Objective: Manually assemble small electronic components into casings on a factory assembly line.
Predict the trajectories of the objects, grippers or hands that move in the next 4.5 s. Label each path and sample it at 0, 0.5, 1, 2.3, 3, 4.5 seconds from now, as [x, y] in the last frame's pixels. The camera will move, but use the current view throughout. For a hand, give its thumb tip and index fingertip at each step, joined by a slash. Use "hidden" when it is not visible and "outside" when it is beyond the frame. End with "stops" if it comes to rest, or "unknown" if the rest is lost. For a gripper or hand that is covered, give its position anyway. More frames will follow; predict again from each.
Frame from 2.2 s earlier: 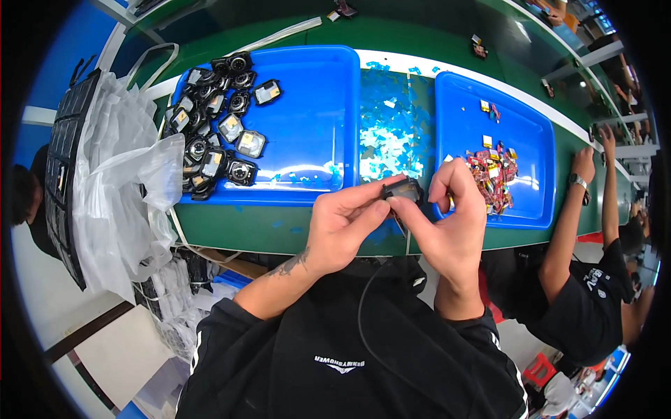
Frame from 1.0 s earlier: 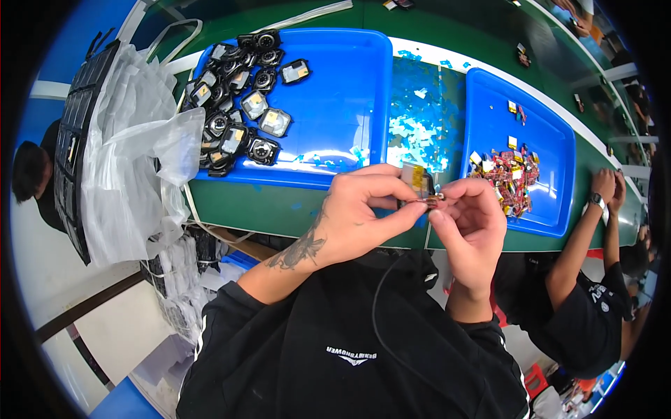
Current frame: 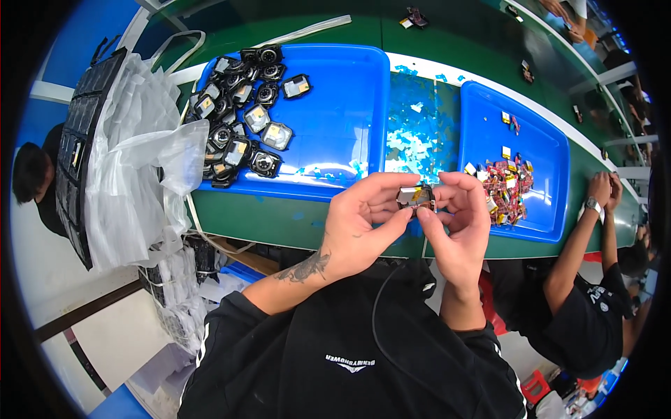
black plastic casing: [416, 197] [509, 21] [540, 58] stops
red circuit board with battery: [419, 200] [500, 17] [545, 69] stops
black plastic casing: [297, 87] [297, 87] [297, 87] [419, 136] [400, 165] [407, 164]
red circuit board with battery: hidden hidden hidden [458, 186] [427, 187] [413, 193]
left hand: [407, 212]/[413, 175] outside [271, 73]/[279, 48] [438, 181]/[442, 168] [417, 200]/[416, 186] [402, 192]/[410, 146]
right hand: [419, 213]/[442, 175] [489, 56]/[497, 44] [529, 82]/[529, 81] [460, 175]/[460, 165] [426, 170]/[427, 177] [407, 179]/[417, 179]

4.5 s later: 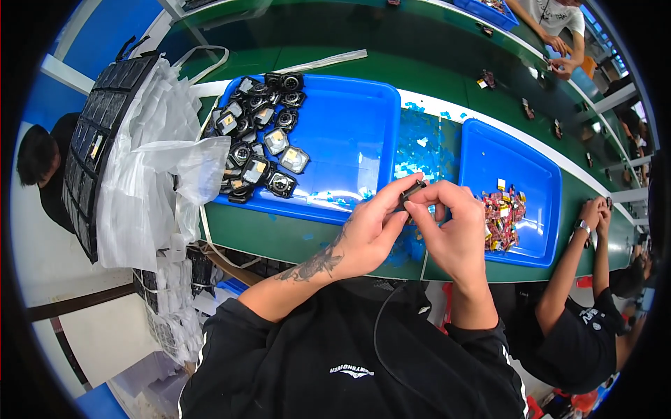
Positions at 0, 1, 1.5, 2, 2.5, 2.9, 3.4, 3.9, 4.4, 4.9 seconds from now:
black plastic casing: [412, 192] [403, 207] [394, 216] [390, 213] [396, 213] [408, 215] [402, 213] [383, 205] [422, 75] [480, 79]
red circuit board with battery: [416, 218] [419, 227] [412, 232] [399, 228] [406, 226] [412, 228] [405, 227] [383, 219] [415, 80] [477, 79]
left hand: [406, 217]/[415, 176] [400, 228]/[415, 216] [398, 236]/[404, 228] [402, 235]/[403, 194] [405, 231]/[409, 198] [404, 233]/[421, 194] [404, 224]/[407, 187] [403, 225]/[398, 182] [279, 184]/[273, 166] [300, 191]/[292, 165]
right hand: [411, 204]/[420, 205] [430, 217]/[428, 215] [424, 223]/[422, 224] [413, 226]/[427, 201] [418, 221]/[436, 200] [419, 223]/[436, 195] [412, 221]/[428, 192] [406, 215]/[424, 185] [440, 83]/[446, 68] [462, 76]/[469, 74]

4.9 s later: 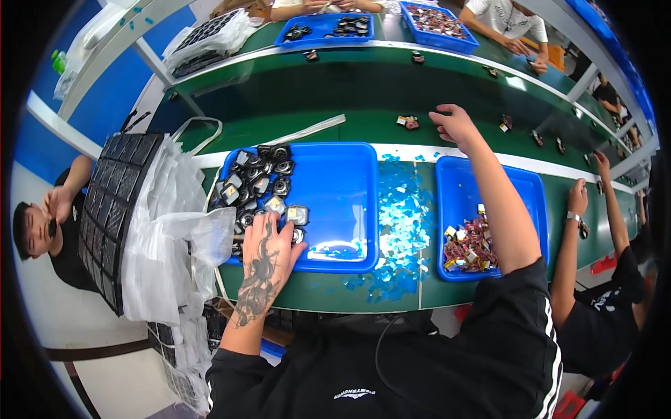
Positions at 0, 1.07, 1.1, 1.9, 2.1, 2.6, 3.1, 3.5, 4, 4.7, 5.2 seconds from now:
black plastic casing: hidden [338, 207] [336, 207] [400, 233] [401, 240] [407, 264] [385, 235] [388, 240] [404, 249] [408, 243] [406, 241]
red circuit board with battery: hidden hidden hidden [431, 257] [433, 256] [426, 274] [394, 256] [417, 266] [413, 259] [406, 262] [404, 263]
left hand: [300, 247]/[289, 225] [331, 212]/[339, 203] [332, 218]/[338, 207] [423, 270]/[424, 255] [420, 264]/[421, 251] [415, 275]/[419, 268] [403, 258]/[401, 251] [394, 248]/[396, 215] [405, 268]/[398, 231] [397, 258]/[404, 233] [397, 259]/[403, 236]
right hand: [430, 115]/[437, 110] [500, 205]/[501, 198] [497, 204]/[499, 197] [436, 264]/[437, 250] [434, 262]/[436, 250] [428, 279]/[432, 269] [426, 251]/[422, 227] [423, 259]/[423, 249] [413, 254]/[409, 246] stops

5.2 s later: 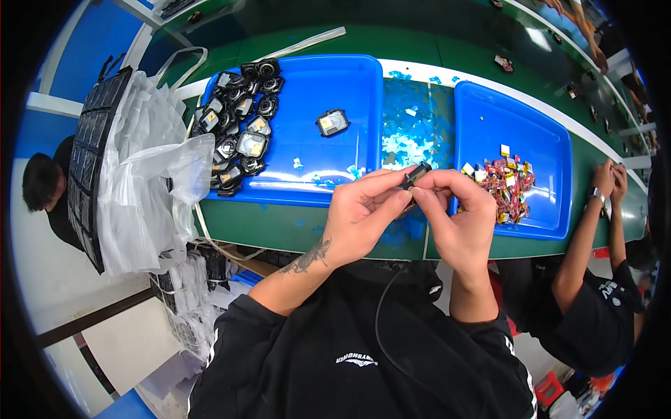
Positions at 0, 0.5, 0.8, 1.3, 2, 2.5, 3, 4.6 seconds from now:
black plastic casing: [416, 176] [406, 170] [396, 178] [390, 205] [387, 198] [387, 193] [384, 181] [473, 45]
red circuit board with battery: [411, 203] [399, 203] [412, 206] [403, 225] [396, 201] [395, 198] [389, 185] [473, 42]
black plastic casing: [332, 123] [332, 123] [332, 123] [332, 123] [332, 123] [332, 123] [332, 123] [398, 153]
left hand: [404, 197]/[413, 169] [397, 186]/[404, 162] [387, 200]/[409, 179] [392, 221]/[406, 207] [399, 218]/[401, 174] [399, 213]/[386, 169] [398, 203]/[383, 157] [415, 188]/[427, 161]
right hand: [418, 190]/[424, 184] [402, 215]/[426, 194] [430, 202]/[438, 186] [424, 213]/[422, 201] [413, 207]/[434, 187] [410, 204]/[433, 196] [410, 195]/[419, 155] [521, 180]/[526, 178]

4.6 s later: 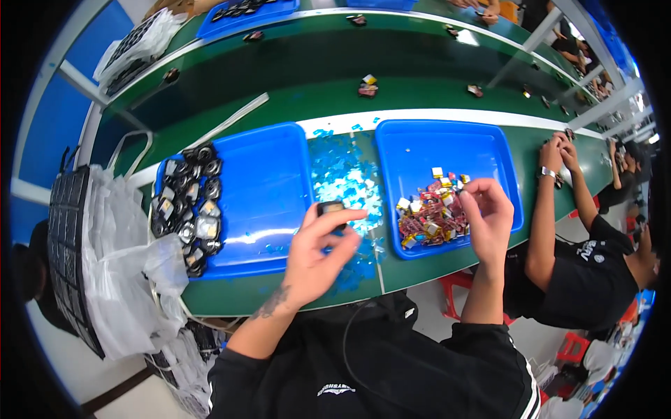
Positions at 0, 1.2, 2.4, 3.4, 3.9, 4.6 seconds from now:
black plastic casing: [332, 213] [319, 242] [321, 229] [326, 240] [318, 242] [316, 256]
red circuit board with battery: [459, 191] [330, 246] [325, 252] [340, 258] [324, 269] [334, 272]
left hand: [356, 238]/[361, 211] [339, 253]/[343, 244] [340, 245]/[336, 203] [343, 251]/[344, 214] [337, 248]/[334, 212] [340, 261]/[346, 249]
right hand: [460, 197]/[464, 194] [354, 234]/[351, 234] [349, 234]/[349, 229] [347, 241]/[357, 241] [349, 245]/[362, 230] [367, 251]/[368, 245]

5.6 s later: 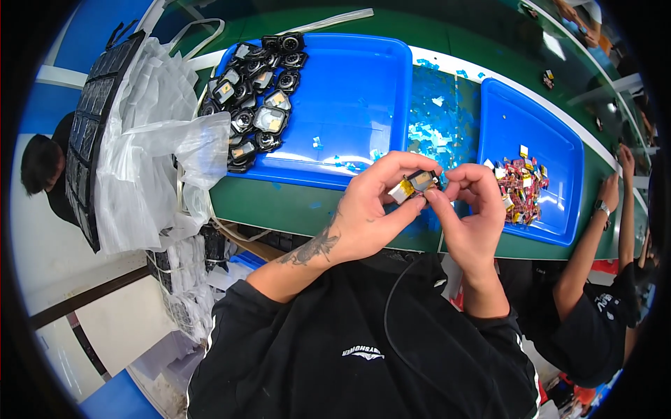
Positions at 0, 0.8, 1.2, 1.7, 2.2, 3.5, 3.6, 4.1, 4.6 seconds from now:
black plastic casing: [423, 182] [454, 9] [506, 27] stops
red circuit board with battery: [413, 191] [444, 7] [499, 23] stops
black plastic casing: hidden hidden [312, 133] [392, 152] [441, 141] [411, 145] [419, 149] [417, 154] [441, 174]
red circuit board with battery: hidden hidden hidden [528, 173] [483, 193] [448, 206] [429, 204] [443, 183] [429, 202]
left hand: [422, 204]/[430, 168] [268, 128]/[254, 102] [309, 130]/[304, 122] [398, 153]/[405, 138] [454, 194]/[468, 165] [418, 145]/[406, 108] [424, 143]/[411, 115] [420, 155]/[422, 141] [428, 186]/[442, 161]
right hand: [430, 194]/[446, 175] [450, 37]/[454, 28] [488, 33]/[492, 32] [529, 178]/[534, 172] [492, 189]/[503, 179] [460, 201]/[457, 189] [440, 207]/[438, 191] [447, 187]/[447, 171] [446, 188]/[454, 182]

